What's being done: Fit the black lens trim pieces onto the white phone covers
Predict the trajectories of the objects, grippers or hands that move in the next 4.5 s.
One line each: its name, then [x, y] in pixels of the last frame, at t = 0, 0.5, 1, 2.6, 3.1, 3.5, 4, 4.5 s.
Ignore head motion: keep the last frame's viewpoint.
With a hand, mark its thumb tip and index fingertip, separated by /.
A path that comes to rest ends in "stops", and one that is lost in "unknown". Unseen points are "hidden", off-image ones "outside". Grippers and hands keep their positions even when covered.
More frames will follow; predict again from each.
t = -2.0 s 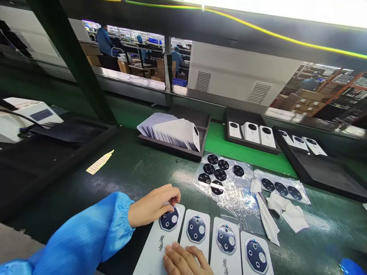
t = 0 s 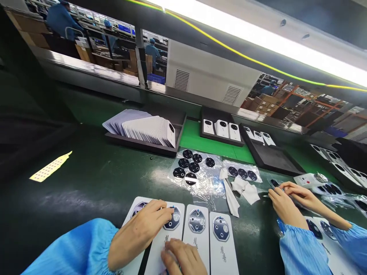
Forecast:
blue protective lens film: [172, 218] [172, 218] [169, 218] [170, 217] [182, 267] hidden hidden hidden
left hand: [160, 214]/[173, 218] [158, 224]/[175, 219] [171, 202]/[176, 205] [166, 219]/[172, 230] unknown

